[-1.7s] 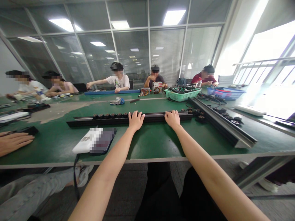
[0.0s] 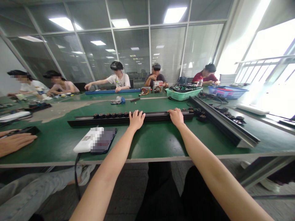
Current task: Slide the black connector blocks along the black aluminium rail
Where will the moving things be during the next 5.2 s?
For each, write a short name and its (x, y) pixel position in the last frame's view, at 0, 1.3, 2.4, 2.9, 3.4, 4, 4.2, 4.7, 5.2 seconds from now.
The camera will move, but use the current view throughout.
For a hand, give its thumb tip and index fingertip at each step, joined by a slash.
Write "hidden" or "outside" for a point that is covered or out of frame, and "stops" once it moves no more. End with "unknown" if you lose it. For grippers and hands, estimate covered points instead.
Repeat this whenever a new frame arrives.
black connector block: (173, 111) (176, 111) (176, 111) (177, 111) (177, 111) (178, 111) (178, 111) (180, 111) (181, 111)
right hand: (171, 112)/(168, 111) (174, 112)/(170, 109) (174, 111)/(175, 112) (174, 111)/(175, 112) (175, 111)/(175, 112) (176, 111)/(176, 112) (176, 111)/(176, 111) (180, 111)/(180, 111) (180, 111)/(180, 111)

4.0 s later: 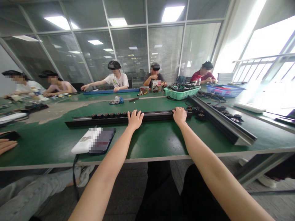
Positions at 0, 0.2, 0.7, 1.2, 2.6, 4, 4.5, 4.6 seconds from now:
black connector block: (176, 110) (176, 110) (178, 110) (179, 110) (184, 111) stops
right hand: (174, 111)/(174, 111) (174, 110)/(175, 111) (179, 110)/(178, 111) (178, 111)/(178, 110) (181, 111)/(182, 109) (184, 110)/(185, 110) (182, 110)/(181, 109) (182, 110)/(180, 110)

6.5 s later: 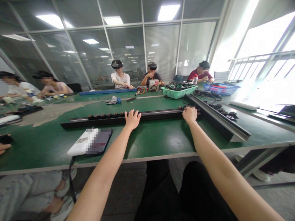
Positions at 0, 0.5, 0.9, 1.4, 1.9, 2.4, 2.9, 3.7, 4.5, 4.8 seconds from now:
right hand: (186, 110)/(185, 109) (187, 111)/(188, 110) (186, 110)/(189, 112) (178, 108)/(179, 107) (146, 116)/(144, 112) (133, 116)/(131, 112) (133, 114)/(131, 113) (137, 114)/(133, 113) (140, 116)/(135, 111) (137, 117)/(135, 113)

